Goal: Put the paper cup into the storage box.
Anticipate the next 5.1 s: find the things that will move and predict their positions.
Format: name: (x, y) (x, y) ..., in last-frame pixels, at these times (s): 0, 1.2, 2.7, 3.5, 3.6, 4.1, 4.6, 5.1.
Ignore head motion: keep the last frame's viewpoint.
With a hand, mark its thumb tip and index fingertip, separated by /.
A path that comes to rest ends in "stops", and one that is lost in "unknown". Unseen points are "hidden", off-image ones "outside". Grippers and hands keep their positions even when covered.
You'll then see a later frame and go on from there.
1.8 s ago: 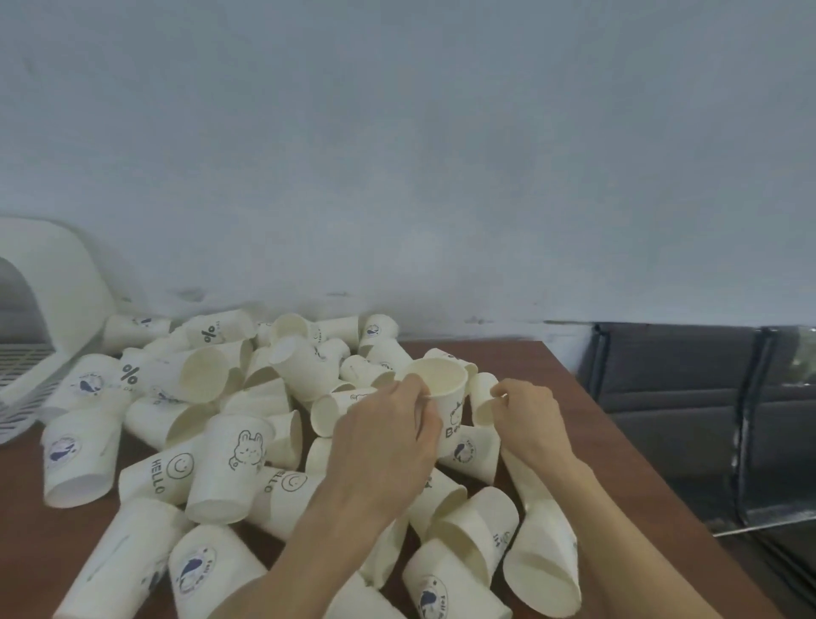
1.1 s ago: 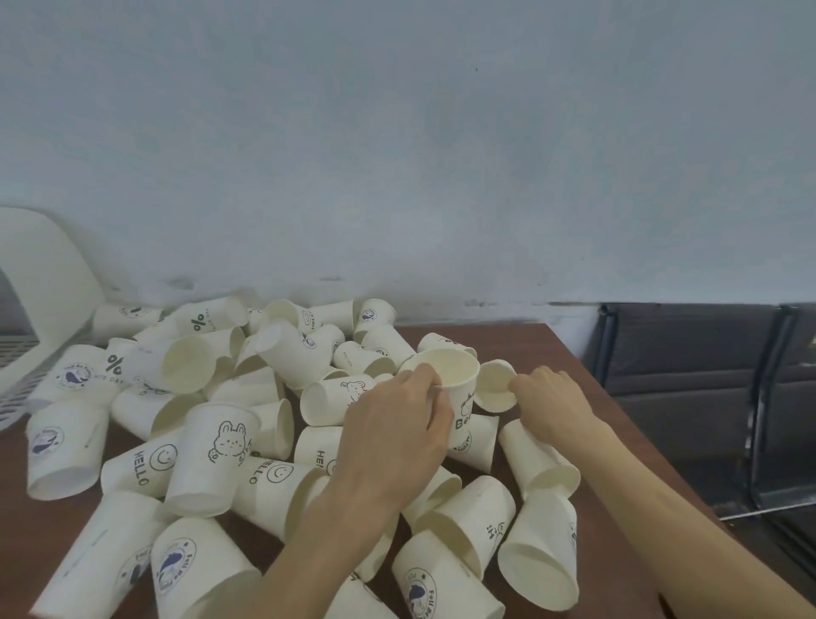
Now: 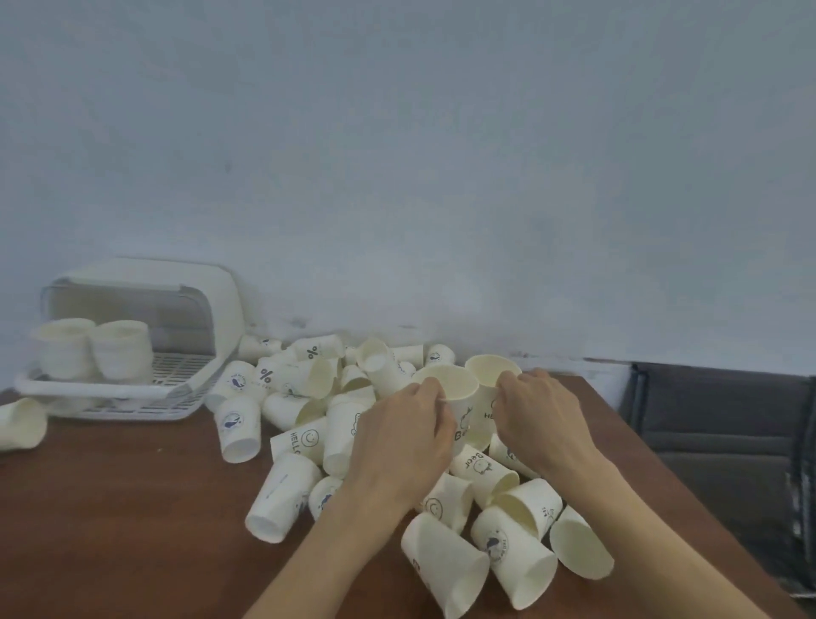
white paper cup with bear print: (453, 396) (221, 436) outside outside outside outside outside (9, 298)
white paper cup with black lettering: (487, 383) (294, 429) (24, 381) (65, 301) (81, 305) (89, 324) stops
left hand: (446, 395)/(439, 410) (227, 436)/(227, 447) outside outside outside outside outside (4, 296)/(29, 292)
right hand: (505, 394)/(511, 401) (336, 425)/(335, 424) (84, 376)/(96, 373) (106, 305)/(113, 310) (119, 311)/(125, 311) (116, 332)/(118, 326) (112, 333)/(113, 329) (112, 341)/(107, 330)

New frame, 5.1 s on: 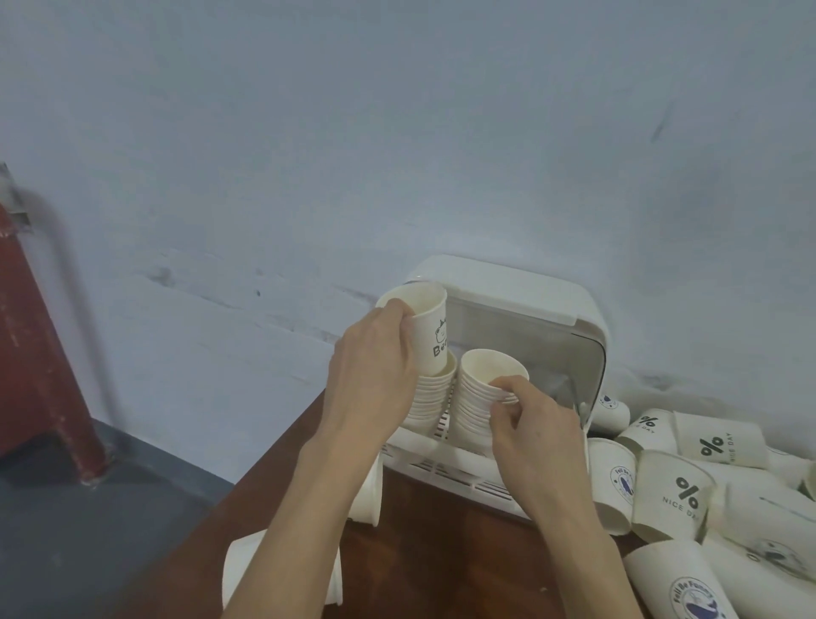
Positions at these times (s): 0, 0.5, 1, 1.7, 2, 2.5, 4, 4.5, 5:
white paper cup with bear print: (425, 327) (426, 349) (429, 357) stops
white HELLO smiley paper cup: (245, 568) (245, 568) (245, 568) (245, 568) (245, 568) (323, 581) outside outside outside
left hand: (401, 316)/(417, 309) (408, 352)/(415, 364) (414, 361)/(417, 381) (418, 374)/(420, 370) (418, 366)/(418, 336) (307, 546)/(352, 501) outside outside outside
right hand: (505, 401)/(486, 377) (503, 402)/(487, 378) (498, 405)/(487, 378) (495, 415)/(493, 388) (498, 420)/(493, 357) (518, 567)/(512, 484) outside outside outside

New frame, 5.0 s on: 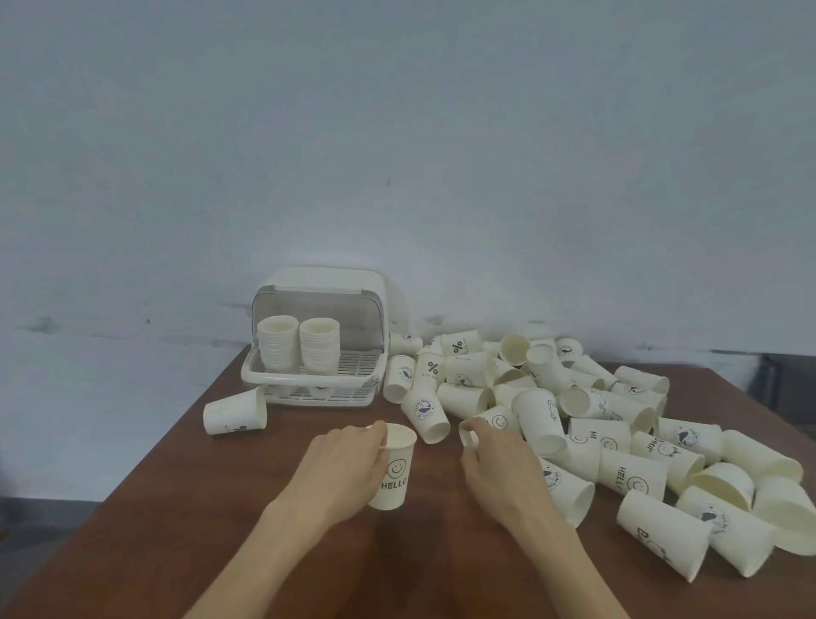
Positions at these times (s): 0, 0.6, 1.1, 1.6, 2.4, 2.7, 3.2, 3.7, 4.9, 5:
white HELLO smiley paper cup: (394, 467) (446, 445) (494, 401) (522, 332) (507, 317) (503, 319) (499, 313) (482, 317) (392, 346) (385, 350)
white HELLO smiley paper cup: (514, 348) (514, 348) (514, 348) (517, 350) (523, 351) (520, 348) (520, 320) (505, 315) (442, 357) (434, 361)
left hand: (387, 442)/(379, 444) (440, 426)/(427, 433) (486, 385)/(477, 390) (513, 319)/(506, 323) (500, 313)/(498, 316) (496, 314)/(493, 316) (491, 311)/(488, 314) (474, 327)/(472, 330) (383, 343)/(378, 345) (376, 347)/(371, 350)
right hand: (473, 439)/(462, 423) (518, 438)/(507, 416) (556, 390)/(541, 374) (560, 330)/(540, 322) (544, 333)/(514, 339) (543, 338)/(523, 344) (542, 314)/(531, 321) (527, 313)/(522, 322) (458, 349)/(455, 354) (450, 354)/(446, 358)

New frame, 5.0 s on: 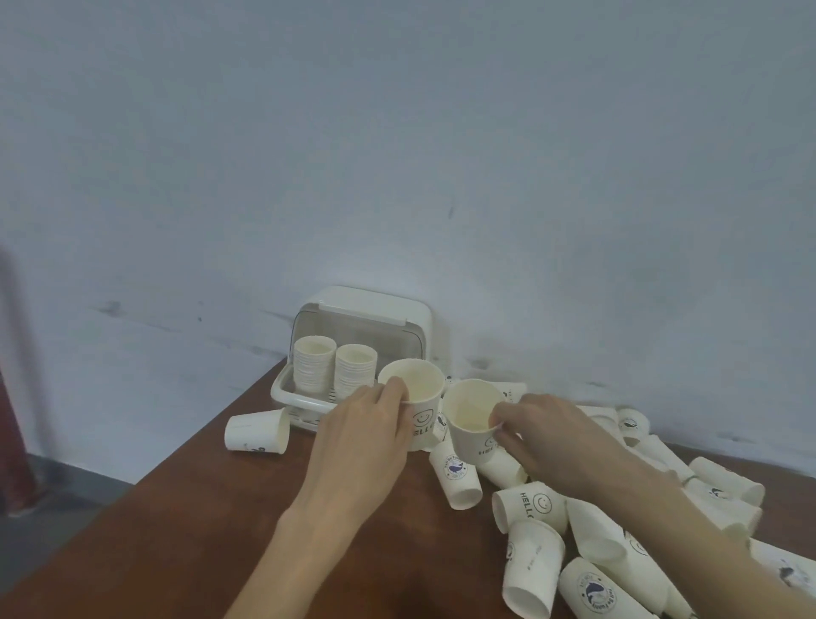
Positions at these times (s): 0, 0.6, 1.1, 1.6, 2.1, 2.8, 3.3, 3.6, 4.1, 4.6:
white HELLO smiley paper cup: (420, 403) (361, 414) (324, 421) (297, 435) (299, 443) (310, 313) (320, 332) (321, 346) (315, 345) (314, 346)
white HELLO smiley paper cup: (474, 420) (426, 441) (378, 375) (354, 332) (354, 355) stops
white paper cup with percent sign: (258, 431) (258, 431) (258, 431) (258, 431) (258, 431) (258, 431) (258, 431) (258, 431) (258, 431) (240, 422)
left hand: (410, 398)/(404, 401) (348, 413)/(341, 415) (305, 412)/(300, 416) (277, 423)/(276, 426) (276, 426)/(277, 430) (284, 309)/(290, 317) (296, 332)/(305, 330) (301, 351)/(308, 356) (282, 370)/(301, 337) (265, 423)/(285, 407)
right hand: (495, 419)/(489, 421) (444, 440)/(445, 446) (389, 370)/(388, 380) (363, 328)/(367, 339) (373, 365)/(367, 364) (367, 371)/(363, 366) (367, 373)/(361, 366) (369, 373)/(361, 365) (365, 376)/(360, 360) (353, 399)/(344, 376)

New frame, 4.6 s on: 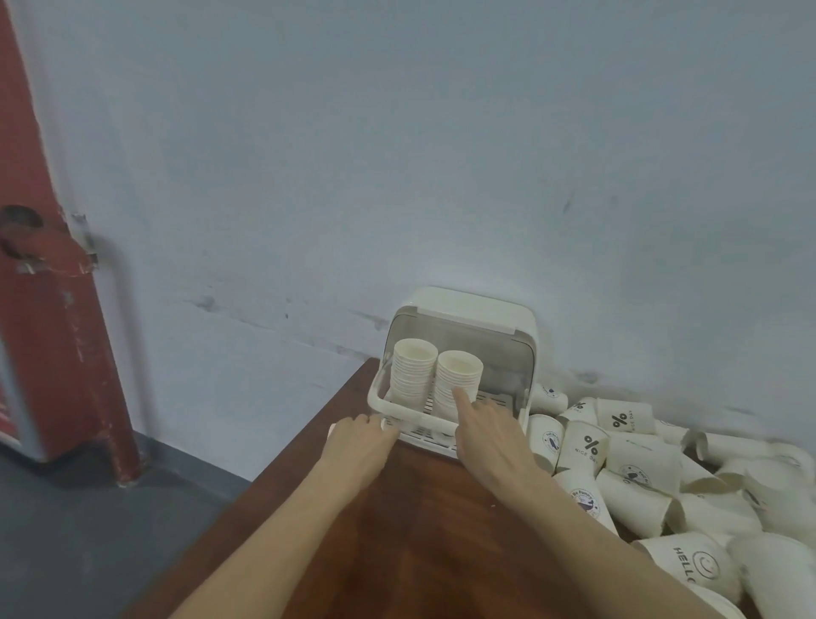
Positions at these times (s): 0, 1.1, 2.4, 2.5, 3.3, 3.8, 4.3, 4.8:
white paper cup with percent sign: (339, 430) (484, 499) outside outside outside outside outside outside
left hand: (370, 437)/(387, 419) (458, 475)/(447, 470) outside outside outside outside outside outside
right hand: (469, 419)/(457, 392) (552, 486)/(530, 446) outside outside outside outside outside outside/(815, 470)

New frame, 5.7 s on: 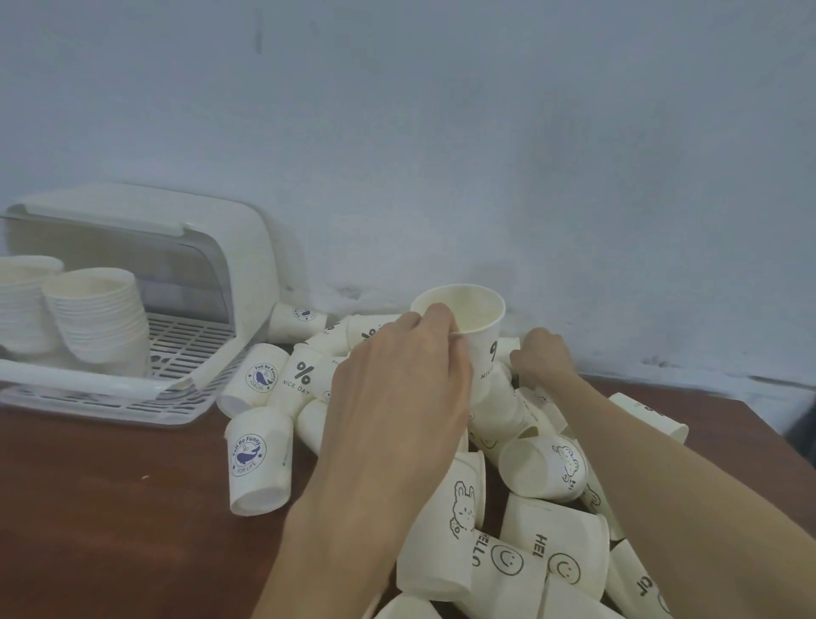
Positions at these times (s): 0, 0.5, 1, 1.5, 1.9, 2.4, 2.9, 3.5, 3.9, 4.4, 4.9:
white paper cup with percent sign: (472, 332) (455, 331) (479, 344) (466, 329) (434, 321) (431, 332) (359, 345) (163, 391) outside outside outside
white paper cup with black print: (507, 352) (501, 345) (496, 298) (521, 313) (509, 348) (505, 342) (451, 352) (317, 391) (164, 391) (11, 354) outside
left hand: (462, 324)/(453, 342) (442, 322)/(432, 340) (461, 331)/(454, 346) (446, 318)/(439, 338) (418, 312)/(414, 332) (411, 324)/(408, 343) (339, 332)/(340, 346) (147, 379)/(146, 398) outside outside outside
right hand: (527, 362)/(529, 360) (516, 360)/(514, 360) (514, 300)/(507, 302) (544, 318)/(529, 318) (543, 351)/(528, 349) (530, 354)/(516, 355) (477, 362)/(466, 365) (348, 416)/(338, 421) (191, 423)/(176, 430) (38, 364)/(34, 375) outside/(5, 294)

